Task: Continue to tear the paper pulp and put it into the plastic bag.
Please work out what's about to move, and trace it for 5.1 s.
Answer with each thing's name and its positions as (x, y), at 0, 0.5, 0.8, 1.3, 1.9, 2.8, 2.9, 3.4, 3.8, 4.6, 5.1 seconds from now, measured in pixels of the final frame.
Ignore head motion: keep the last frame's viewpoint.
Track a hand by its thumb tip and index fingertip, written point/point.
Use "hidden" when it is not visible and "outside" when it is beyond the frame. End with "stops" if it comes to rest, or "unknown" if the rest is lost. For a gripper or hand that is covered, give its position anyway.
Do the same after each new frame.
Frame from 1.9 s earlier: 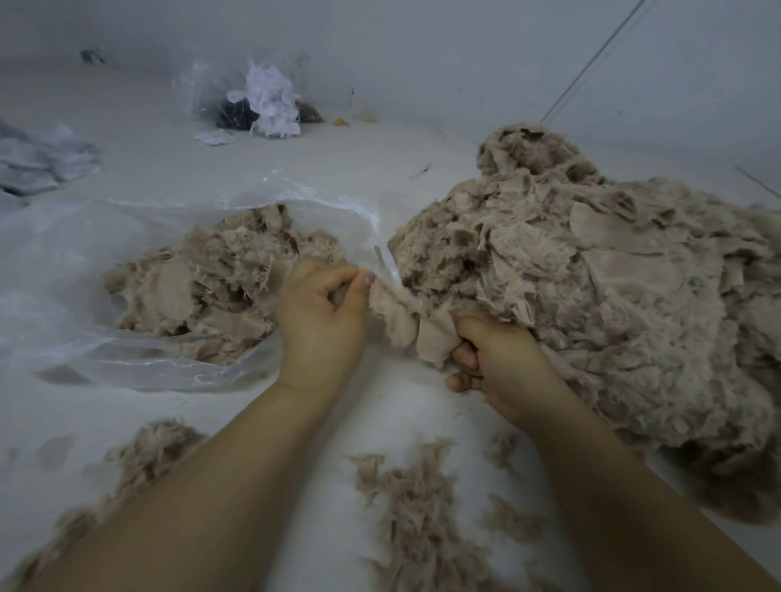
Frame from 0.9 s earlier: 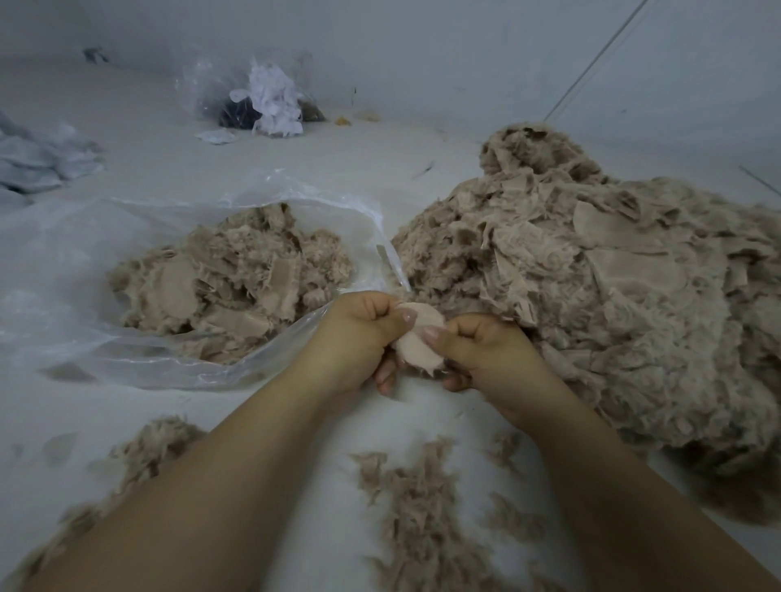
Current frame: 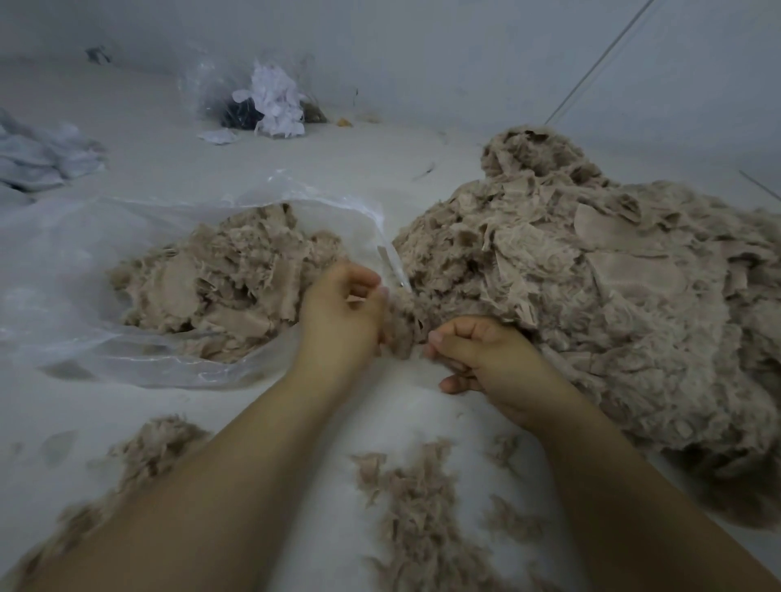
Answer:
flat brown pulp piece: (403, 325) (404, 365) (391, 377) (411, 339) (428, 343) (432, 365) (436, 368) (428, 351) (429, 354) (429, 355) (436, 356)
left hand: (375, 288)/(369, 275) (421, 321)/(422, 331) (432, 312)/(419, 348) (409, 315)/(395, 331) (401, 333)/(420, 331) (453, 372)/(415, 358) (467, 391)/(419, 360) (435, 355)/(414, 353) (425, 344)/(423, 359) (421, 366)/(425, 351) (428, 347)/(423, 361)
right hand: (426, 332)/(424, 353) (422, 333)/(425, 334) (424, 343)/(435, 355) (434, 340)/(445, 362) (434, 330)/(411, 348) (428, 348)/(411, 342) (427, 346)/(413, 341) (429, 342)/(415, 337) (430, 340)/(421, 331) (428, 353)/(425, 332) (427, 356)/(430, 333)

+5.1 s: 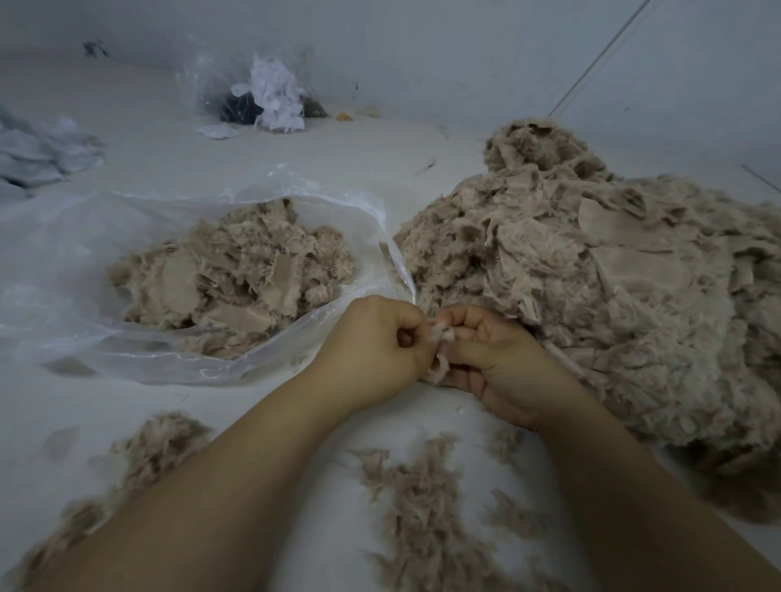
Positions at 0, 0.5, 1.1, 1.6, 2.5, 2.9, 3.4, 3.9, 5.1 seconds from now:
flat brown pulp piece: (439, 352) (435, 348) (426, 367) (434, 355) (265, 231) stops
flat brown pulp piece: hidden hidden hidden (370, 373) (408, 349) (425, 337) (438, 336) stops
left hand: (431, 343)/(426, 357) (435, 344)/(400, 352) (417, 333)/(417, 323) (384, 284)/(381, 308) (408, 328)/(388, 328) (424, 322)/(426, 327) (433, 330)/(441, 331) (427, 356)/(403, 343) (416, 350)/(409, 345)
right hand: (430, 352)/(432, 329) (428, 352)/(432, 325) (430, 340)/(423, 346) (433, 338)/(421, 336) (435, 328)/(420, 343) (437, 320)/(412, 338) (422, 340)/(408, 329) (429, 346)/(418, 337) (432, 332)/(416, 333)

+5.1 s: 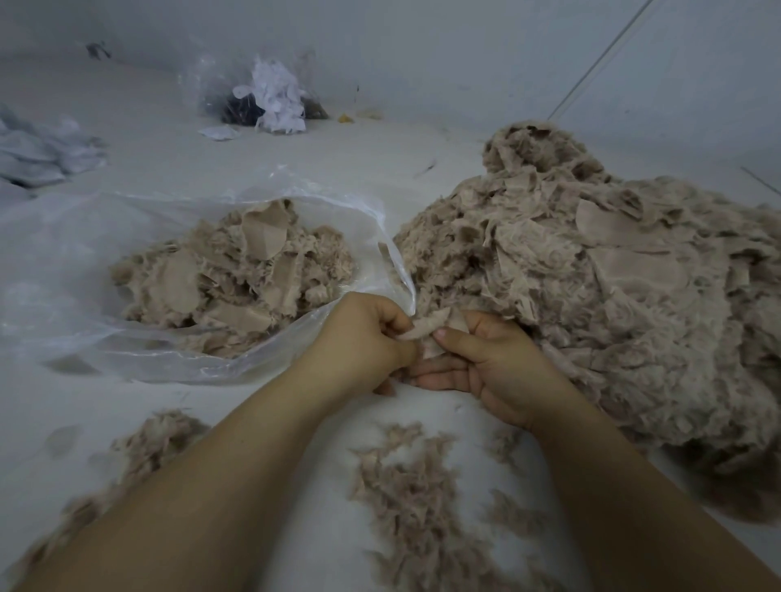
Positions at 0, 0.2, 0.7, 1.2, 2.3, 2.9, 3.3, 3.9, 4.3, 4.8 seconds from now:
flat brown pulp piece: (432, 332) (425, 336) (439, 331) (254, 192) hidden hidden hidden hidden hidden hidden
flat brown pulp piece: hidden hidden hidden hidden hidden hidden hidden hidden (447, 294) (423, 340)
left hand: (415, 349)/(408, 345) (399, 331)/(398, 337) (404, 382)/(396, 363) (354, 261)/(352, 254) (418, 327)/(426, 332) (483, 246)/(458, 264) (443, 250)/(439, 263) (453, 285)/(461, 218) (399, 319)/(407, 333) (401, 310)/(418, 313)
right hand: (430, 331)/(415, 333) (431, 335)/(422, 341) (444, 310)/(420, 330) (433, 323)/(432, 354) (438, 321)/(428, 342) (443, 319)/(437, 343) (440, 317)/(440, 344) (468, 287)/(430, 341) (476, 284)/(438, 344) (432, 319)/(425, 357)

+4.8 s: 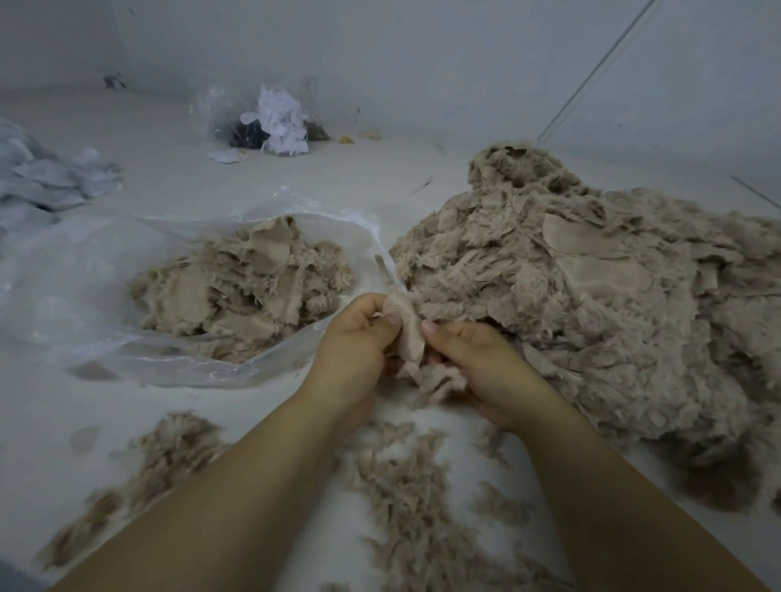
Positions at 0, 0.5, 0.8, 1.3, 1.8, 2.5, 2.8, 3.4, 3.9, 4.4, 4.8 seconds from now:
flat brown pulp piece: (415, 344) (413, 336) (412, 331) (414, 326) (411, 344) (407, 369) (406, 375) (414, 355) (302, 247) (283, 271) hidden
fluffy brown pulp clump: hidden hidden hidden hidden hidden hidden hidden hidden (390, 337) (401, 342) (304, 296)
left hand: (395, 317)/(410, 319) (421, 328)/(405, 330) (412, 359)/(409, 352) (384, 338)/(398, 318) (376, 334)/(400, 321) (412, 318)/(406, 344) (398, 319)/(397, 334) (419, 346)/(382, 357) (337, 275)/(342, 274) (388, 338)/(391, 345) (419, 353)/(406, 336)
right hand: (422, 324)/(416, 360) (412, 333)/(420, 350) (419, 328)/(425, 347) (423, 330)/(423, 343) (417, 345)/(428, 356) (411, 356)/(423, 360) (405, 365)/(418, 369) (420, 334)/(437, 358) (410, 358)/(421, 362) (415, 346)/(408, 339) (415, 339)/(413, 342)

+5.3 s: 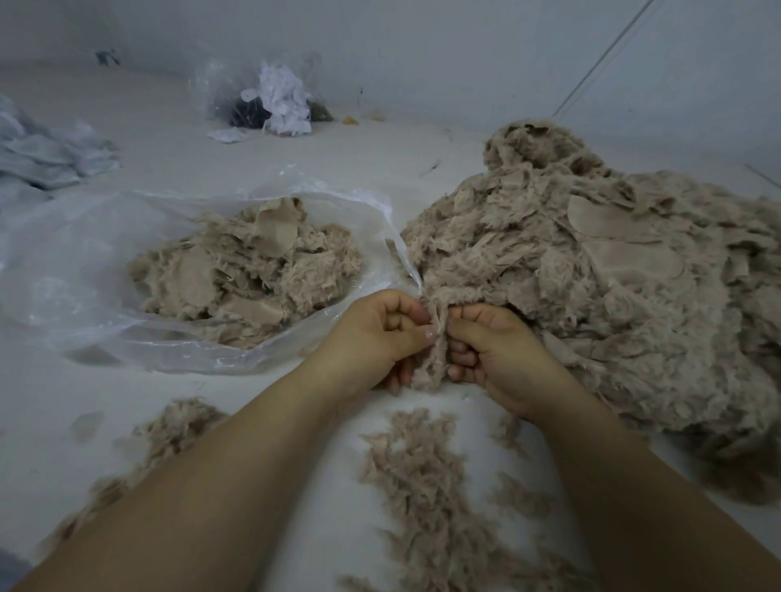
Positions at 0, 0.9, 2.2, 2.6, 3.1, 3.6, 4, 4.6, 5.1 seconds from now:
flat brown pulp piece: (433, 343) (427, 343) (439, 346) (438, 337) (437, 343) (434, 337) (444, 334) (309, 260) hidden
ragged brown pulp strip: hidden hidden hidden hidden hidden hidden hidden (462, 272) (451, 283)
left hand: (433, 328)/(425, 326) (407, 325)/(405, 339) (434, 362)/(428, 355) (412, 386)/(408, 393) (416, 392)/(417, 390) (429, 412)/(418, 411) (445, 339)/(409, 363) (447, 308)/(456, 293) (434, 298)/(446, 304)
right hand: (435, 321)/(426, 330) (424, 330)/(426, 335) (422, 322)/(418, 336) (436, 314)/(429, 326) (434, 312)/(427, 329) (433, 310)/(433, 332) (428, 318)/(429, 333) (451, 287)/(440, 332) (459, 279)/(452, 328)

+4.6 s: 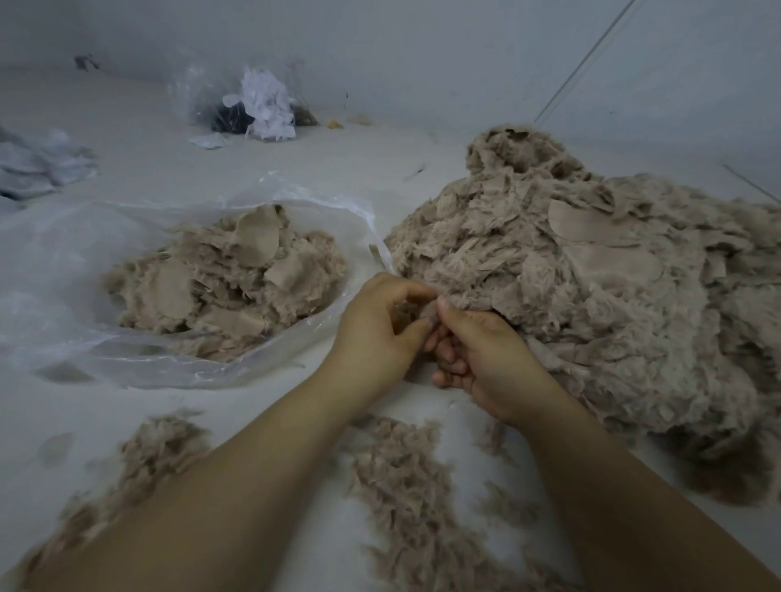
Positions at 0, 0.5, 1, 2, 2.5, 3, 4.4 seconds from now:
ragged brown pulp strip: (445, 278) (434, 289) (434, 291) (430, 311) (416, 317) (419, 319) (413, 326)
left hand: (431, 315)/(440, 300) (419, 305)/(430, 310) (409, 314)/(418, 318) (410, 313)/(404, 327) (382, 298)/(378, 319) (417, 332)/(379, 368) (428, 343)/(420, 313)
right hand: (435, 294)/(424, 340) (443, 285)/(436, 336) (439, 296)/(424, 309) (449, 298)/(432, 320) (452, 305)/(441, 322) (424, 306)/(420, 329) (427, 321)/(414, 329)

